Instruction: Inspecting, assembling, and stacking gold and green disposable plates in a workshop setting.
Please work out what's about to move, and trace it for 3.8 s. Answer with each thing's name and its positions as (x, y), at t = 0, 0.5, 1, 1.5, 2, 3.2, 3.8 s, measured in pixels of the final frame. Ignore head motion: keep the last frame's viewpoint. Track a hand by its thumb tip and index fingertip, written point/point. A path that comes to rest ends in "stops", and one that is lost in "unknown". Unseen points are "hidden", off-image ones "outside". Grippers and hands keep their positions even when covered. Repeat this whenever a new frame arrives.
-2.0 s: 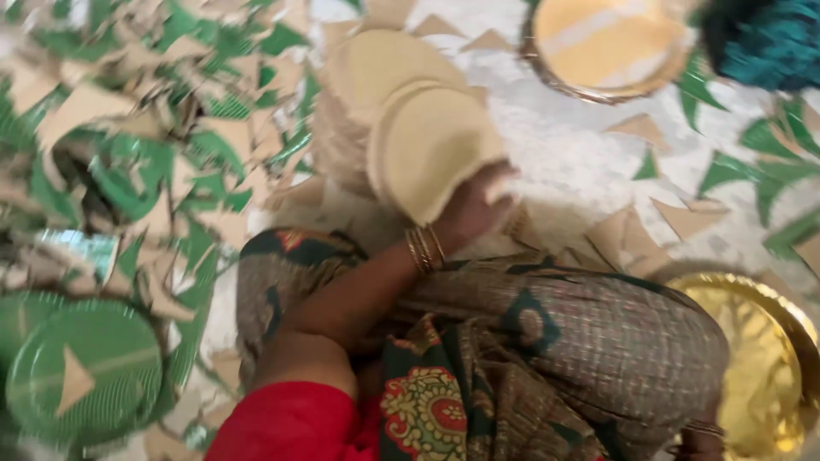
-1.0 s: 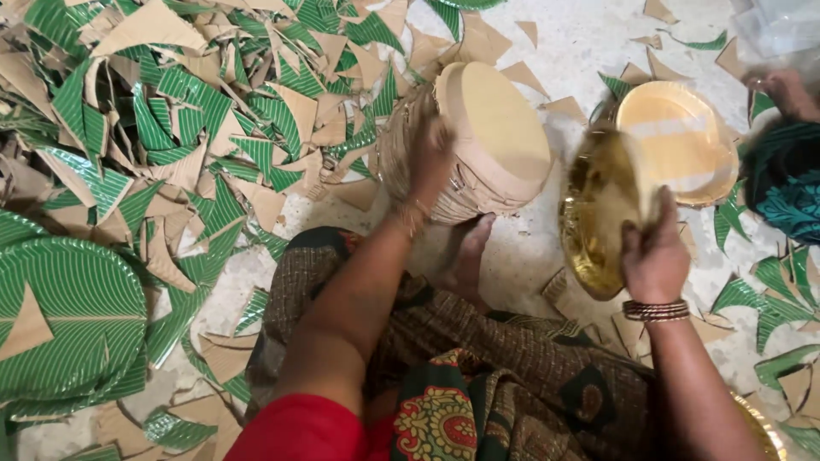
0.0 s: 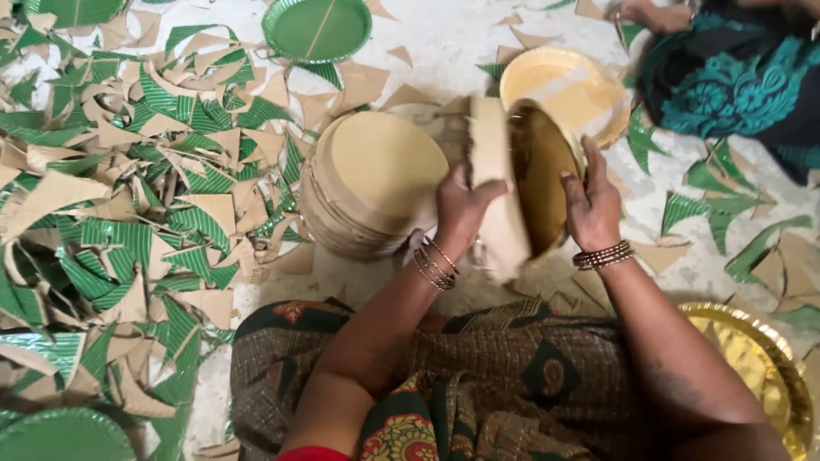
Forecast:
bundle of brown-backed plates: (497, 190) (483, 225) (484, 223) (477, 222) (479, 220) (453, 220) (424, 217)
small bunch of gold plates: (546, 177) (525, 214) (525, 214) (523, 218) (515, 213) (548, 214) (795, 287)
left hand: (501, 182)/(487, 163) (477, 187)/(469, 163) (472, 188)/(470, 169) (465, 185)/(465, 167) (463, 185)/(465, 166) (386, 186)/(396, 169) (355, 197)/(350, 181)
right hand: (567, 176)/(592, 136) (522, 187)/(509, 167) (485, 234)/(515, 174) (526, 208)/(527, 164) (479, 220)/(501, 174) (580, 199)/(608, 147) outside

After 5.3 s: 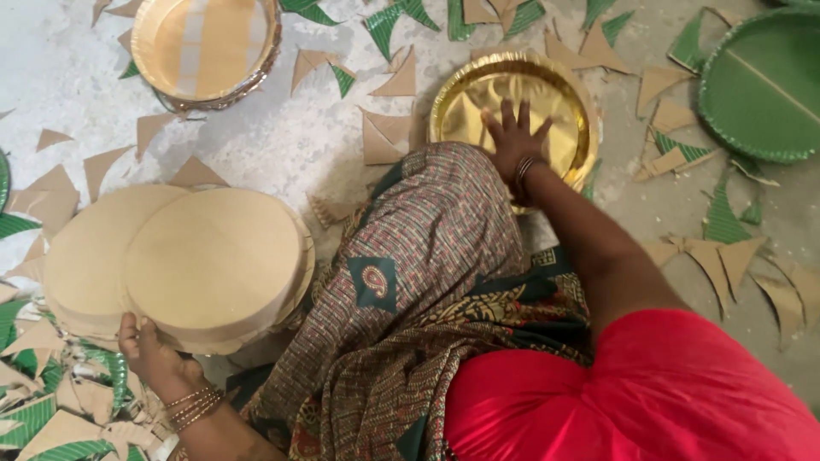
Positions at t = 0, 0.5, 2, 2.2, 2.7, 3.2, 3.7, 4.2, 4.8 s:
bundle of brown-backed plates: (218, 269) (219, 265) (187, 336) (187, 336) (187, 336) (201, 360) (210, 351) (190, 370) (145, 434)
stack of gold foil plates: (515, 136) (515, 136) (486, 138) (459, 69) outside outside stops
right hand: (473, 148)/(489, 108) (474, 153)/(484, 111) (572, 118)/(567, 127) (564, 48)/(554, 48) outside (226, 237)/(228, 211) (274, 262)/(268, 234) (247, 285)/(242, 258) (269, 362)/(183, 334)

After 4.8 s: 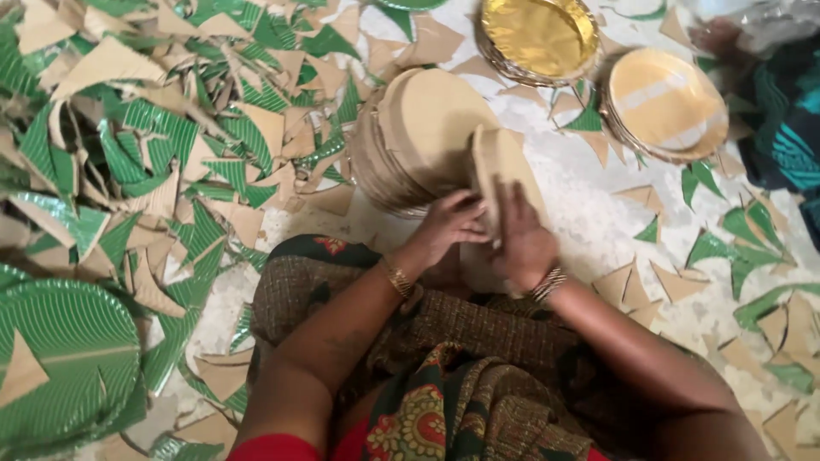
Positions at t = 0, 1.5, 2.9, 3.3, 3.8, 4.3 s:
bundle of brown-backed plates: (507, 199) (553, 158) (538, 199) (544, 191) (539, 191) (516, 190)
stack of gold and striped yellow plates: hidden (593, 177) hidden hidden (575, 194) (568, 187)
left hand: (483, 204)/(488, 199) (538, 172)/(525, 152) (541, 221)/(504, 174) (536, 210)/(488, 169) (541, 208)/(517, 171) (516, 206)/(499, 165)
right hand: (489, 248)/(506, 177) (620, 183)/(661, 154) (552, 207)/(571, 164) (568, 203)/(587, 160) (596, 202)/(600, 158) (613, 186)/(610, 165)

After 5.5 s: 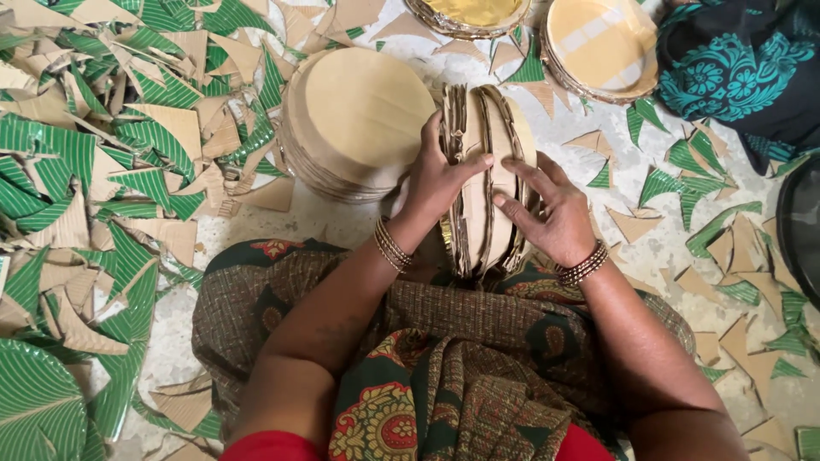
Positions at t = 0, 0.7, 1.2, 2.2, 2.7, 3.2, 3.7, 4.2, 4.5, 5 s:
bundle of brown-backed plates: (482, 179) (475, 178) (468, 176) (481, 173) (455, 171) (409, 174) (421, 153) stops
stack of gold and striped yellow plates: (515, 173) (529, 173) (517, 171) (514, 168) (519, 169) (571, 153) (520, 148) (494, 181) (495, 184) (503, 199)
single gold foil plate: hidden hidden hidden hidden hidden (576, 151) (524, 141) (513, 180) (510, 184) (543, 199)
left hand: (490, 159)/(442, 111) (478, 159)/(448, 112) (481, 155)/(447, 109) (491, 171)/(452, 108) (455, 156)/(425, 95) (360, 127)/(336, 90) (453, 196)/(433, 149) (477, 224)/(439, 164) (474, 224)/(439, 169) (476, 256)/(467, 191)
right hand: (496, 203)/(508, 162) (555, 173)/(546, 138) (517, 187)/(519, 147) (493, 201)/(509, 150) (529, 181)/(540, 142) (641, 152)/(673, 113) (602, 175)/(615, 143) (458, 197)/(459, 189) (469, 200)/(466, 195) (491, 220)/(478, 221)

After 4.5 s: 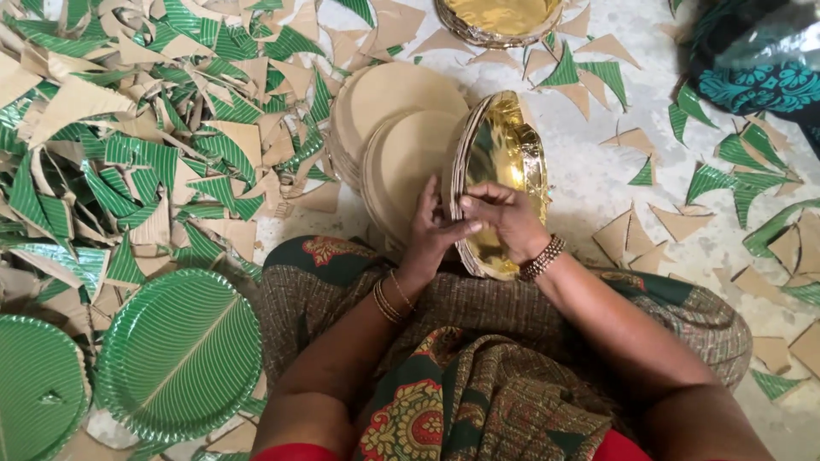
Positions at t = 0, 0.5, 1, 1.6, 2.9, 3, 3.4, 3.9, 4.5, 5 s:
stack of gold and striped yellow plates: (492, 183) (495, 201) (562, 191) (600, 202) (584, 227) (584, 229) (543, 227) (547, 223) (550, 227) (572, 218)
single gold foil plate: (507, 182) (534, 194) (595, 193) (606, 210) outside outside outside (720, 390) (742, 391) (742, 391)
left hand: (474, 224)/(438, 175) (473, 253)/(462, 193) (510, 300)/(493, 207) (508, 288)/(502, 225) (437, 240)/(451, 223) (433, 242)/(446, 224) (417, 236)/(426, 224) (421, 230)/(433, 217) (422, 239)/(434, 221) (428, 240)/(442, 221)
right hand: (470, 202)/(466, 197) (487, 218)/(476, 220) (509, 253)/(502, 257) (515, 265)/(503, 261) outside outside outside (692, 314)/(682, 310) (726, 296)/(712, 292) (697, 299)/(684, 298)

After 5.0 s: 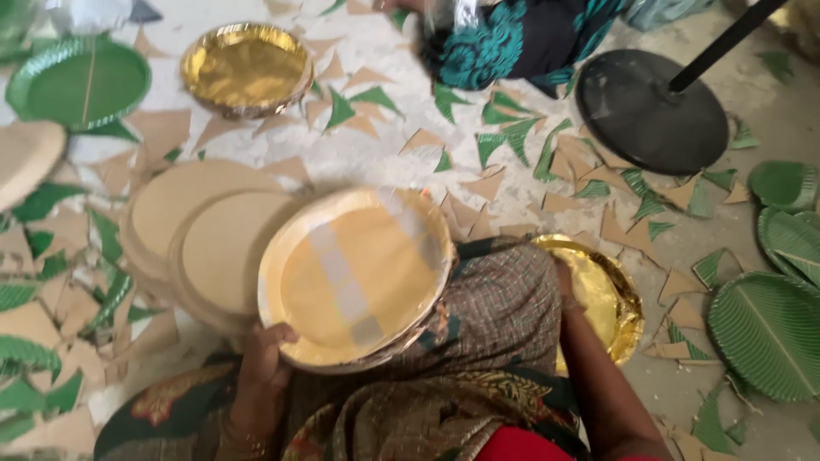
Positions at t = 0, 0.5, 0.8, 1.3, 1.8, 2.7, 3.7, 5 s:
bundle of brown-backed plates: (228, 256) (228, 256) (228, 256) (228, 256) (228, 256) (262, 270) (211, 303) (218, 292)
stack of gold and striped yellow plates: (355, 278) (300, 334) (232, 366) (224, 329) (355, 76) (257, 157) stops
left hand: (291, 337)/(299, 310) (284, 352)/(285, 317) (255, 362)/(262, 334) (231, 345)/(250, 318) (224, 344)/(242, 320) (228, 301)/(228, 283) (288, 280)/(282, 257) (300, 276)/(300, 254)
right hand: (548, 246)/(541, 249) (436, 226)/(431, 214) (408, 253)/(403, 253) (433, 229)/(423, 228) (432, 99)/(423, 105) (336, 190)/(339, 210) (319, 275)/(291, 222) (309, 260)/(293, 245)

